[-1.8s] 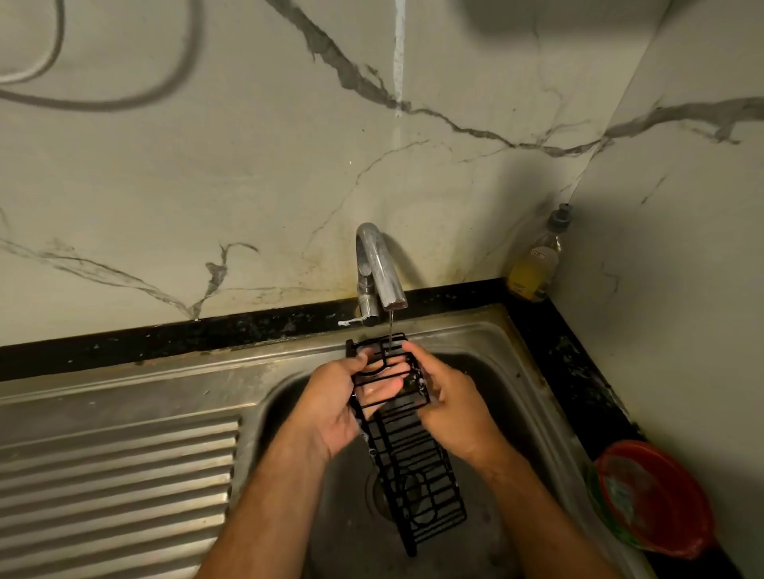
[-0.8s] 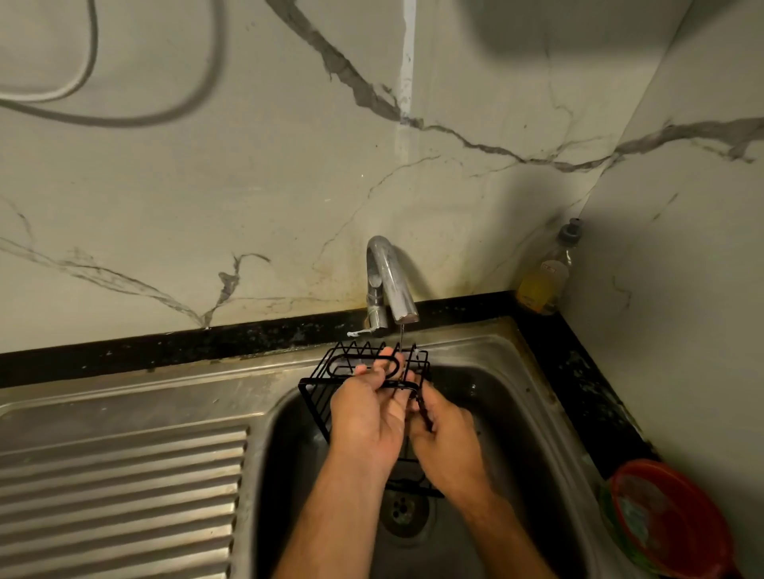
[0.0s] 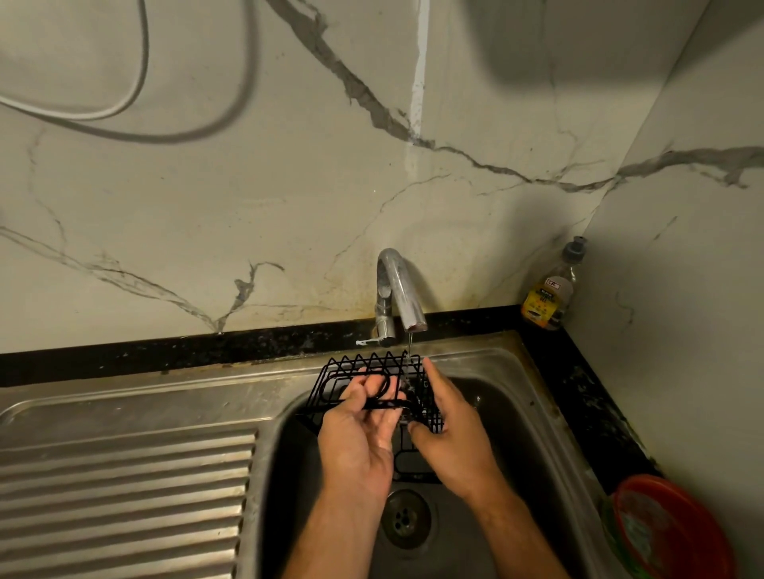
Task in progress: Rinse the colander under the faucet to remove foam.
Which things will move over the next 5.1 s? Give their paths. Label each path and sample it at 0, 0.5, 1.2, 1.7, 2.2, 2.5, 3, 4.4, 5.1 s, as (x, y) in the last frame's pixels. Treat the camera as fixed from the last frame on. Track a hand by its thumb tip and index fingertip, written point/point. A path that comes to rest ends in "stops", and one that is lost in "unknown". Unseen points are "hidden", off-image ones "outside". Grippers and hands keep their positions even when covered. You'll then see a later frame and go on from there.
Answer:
black wire basket colander: (382, 408) (380, 415) (386, 416) (396, 408) (406, 405) (388, 416) (386, 423) (398, 431) (404, 424)
left hand: (363, 390)/(374, 375) (369, 398)/(375, 382) (377, 377)/(394, 369) (358, 372)/(384, 366) (369, 350)/(383, 344) (355, 350)/(358, 349) (390, 413)/(357, 359) (394, 436)/(363, 344) (391, 438)/(361, 348)
right hand: (409, 430)/(423, 354) (413, 438)/(426, 360) (399, 350)/(387, 365) (398, 344)/(378, 363) (416, 327)/(404, 316) (388, 339)/(386, 332) (369, 371)/(377, 342) (385, 359)/(386, 336) (388, 368)/(389, 342)

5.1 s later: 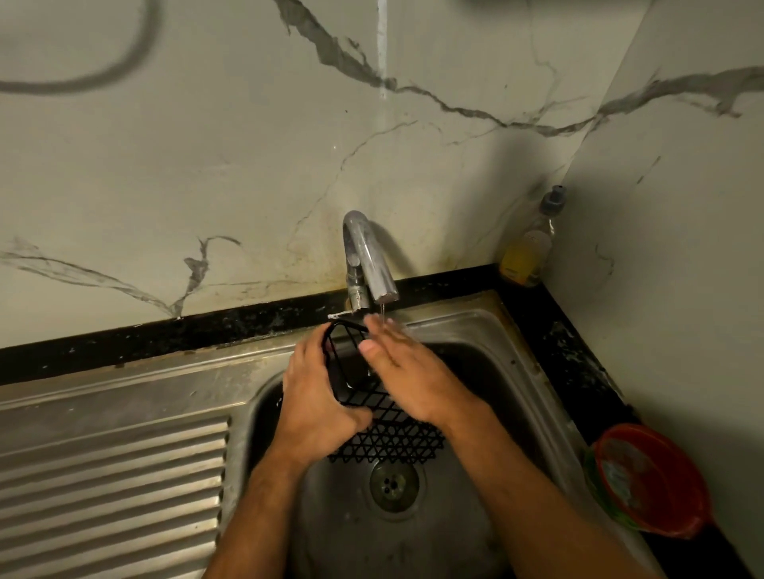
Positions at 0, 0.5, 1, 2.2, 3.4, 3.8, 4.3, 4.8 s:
black wire basket colander: (382, 399) (375, 401) (368, 403) (360, 408) (379, 402) (380, 401) (379, 394) (375, 396)
left hand: (370, 414)/(331, 323) (358, 415)/(301, 340) (332, 426)/(287, 366) (373, 432)/(321, 380) (377, 402)/(340, 347) (352, 386)/(311, 351) (344, 371)/(319, 354) (345, 386)/(320, 359)
right hand: (361, 342)/(362, 314) (369, 345)/(378, 318) (383, 347)/(388, 331) (346, 337)/(344, 311) (370, 327)/(378, 301) (371, 337)/(388, 301) (352, 340)/(366, 305) (322, 367)/(329, 323)

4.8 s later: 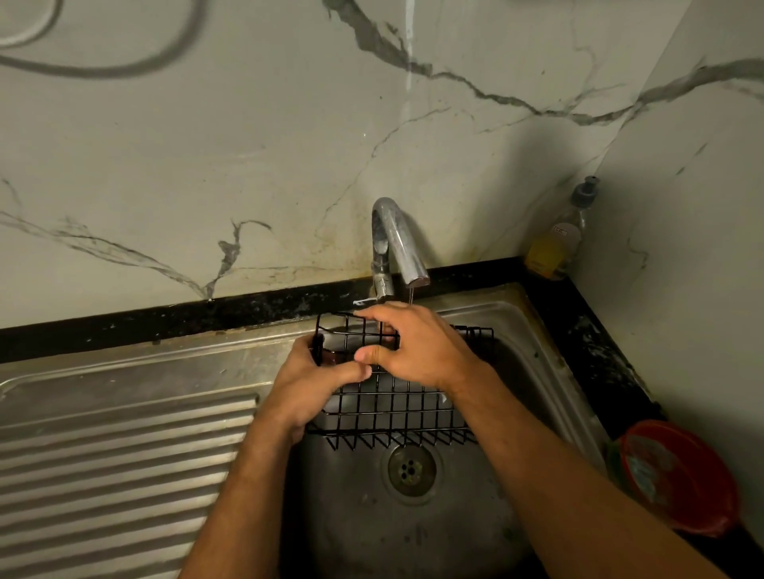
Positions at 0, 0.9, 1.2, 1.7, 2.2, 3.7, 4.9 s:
black wire basket colander: (400, 380) (379, 362) (375, 347) (364, 337) (371, 336) (381, 340) (403, 356)
left hand: (371, 369)/(347, 342) (355, 355)/(282, 309) (342, 343)/(268, 313) (340, 335)/(262, 308) (339, 337)/(261, 309) (345, 339)/(268, 315) (365, 344)/(296, 301)
right hand: (351, 349)/(357, 307) (354, 329)/(361, 270) (378, 370)/(375, 326) (429, 328)/(432, 296) (403, 332)/(409, 291) (373, 368)/(366, 337) (444, 366)/(501, 293)

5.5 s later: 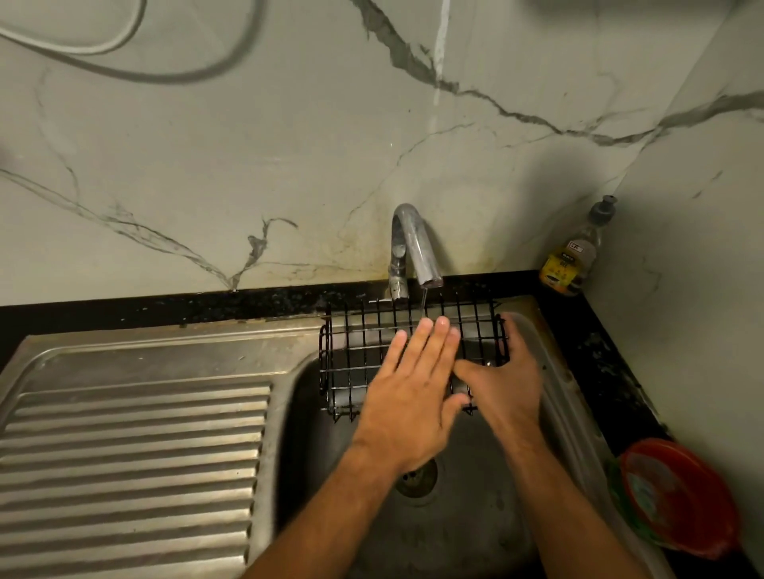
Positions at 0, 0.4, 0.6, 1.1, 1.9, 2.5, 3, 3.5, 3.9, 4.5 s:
black wire basket colander: (413, 358) (407, 352) (416, 336) (412, 341) (398, 340) (394, 339) (410, 340) (400, 358) (394, 384) (393, 388)
left hand: (465, 391)/(452, 332) (441, 390)/(447, 335) (419, 340)/(405, 284) (442, 349)/(412, 330) (426, 363)/(415, 348) (431, 371)/(412, 350) (453, 351)/(433, 316) (457, 301)/(431, 293) (453, 295)/(430, 291) (442, 380)/(411, 318)
right hand: (450, 362)/(501, 314) (442, 355)/(499, 314) (455, 348)/(506, 308) (449, 352)/(510, 302) (437, 350)/(493, 304) (438, 356)/(490, 306) (443, 355)/(503, 303) (439, 366)/(487, 305) (439, 382)/(463, 297) (446, 342)/(443, 288)

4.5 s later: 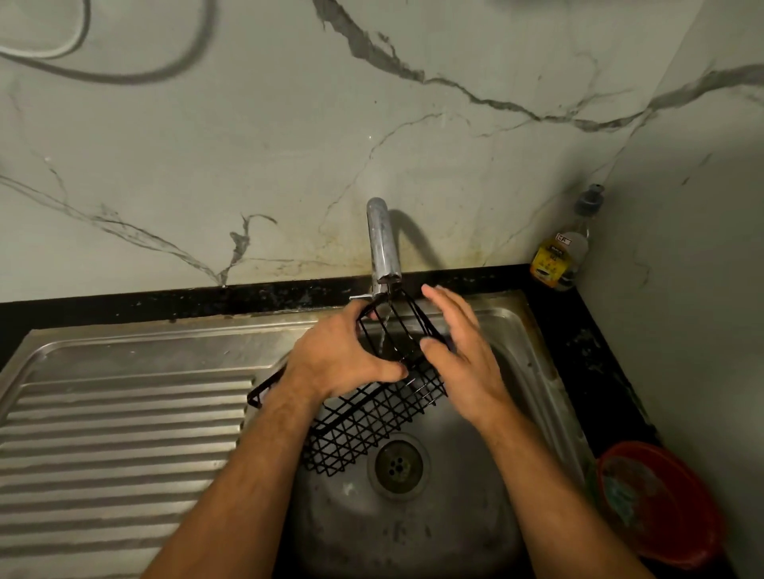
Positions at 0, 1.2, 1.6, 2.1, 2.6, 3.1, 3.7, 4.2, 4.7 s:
black wire basket colander: (358, 384) (367, 377) (371, 377) (398, 377) (406, 375) (382, 383) (379, 390) (393, 377) (376, 389)
left hand: (408, 377)/(383, 313) (439, 357)/(422, 309) (441, 343)/(432, 323) (389, 290)/(364, 306) (386, 285)/(390, 305) (355, 288)/(352, 329) (374, 295)/(374, 316) (347, 345)/(355, 348) (411, 344)/(396, 350)
right hand: (410, 338)/(410, 284) (436, 321)/(431, 341) (447, 330)/(444, 350) (416, 310)/(419, 343) (458, 325)/(455, 349) (411, 296)/(392, 300) (408, 328)/(409, 323) (447, 342)/(436, 342) (421, 335)/(427, 351)

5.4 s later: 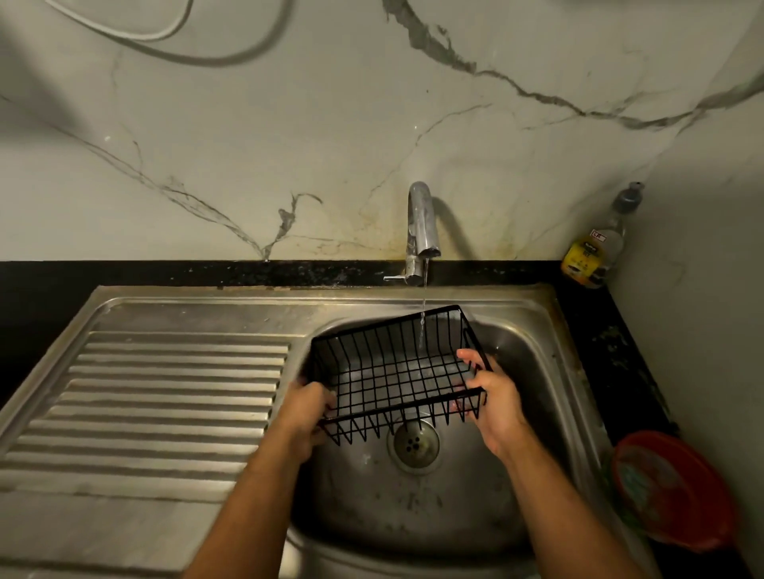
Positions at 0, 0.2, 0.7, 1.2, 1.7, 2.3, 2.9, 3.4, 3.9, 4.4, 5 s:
black wire basket colander: (396, 376) (391, 372) (416, 350) (448, 347) (455, 352) (450, 353) (435, 344) (432, 351) (442, 340) stops
left hand: (330, 406)/(329, 393) (317, 415)/(323, 380) (345, 372)/(348, 327) (374, 329)/(376, 314) (377, 315)/(386, 322) (374, 311)/(386, 324) (359, 307)/(369, 315) (354, 323)/(366, 327) (368, 299)/(382, 311) (365, 301)/(383, 324) (358, 305)/(380, 322)
right hand: (470, 386)/(458, 355) (477, 386)/(472, 336) (458, 343)/(442, 325) (402, 341)/(417, 285) (437, 327)/(423, 310) (399, 342)/(387, 326) (401, 332)/(398, 289) (461, 306)/(473, 293) (382, 356)/(366, 311) (396, 336)/(382, 331) (463, 332)/(464, 344)

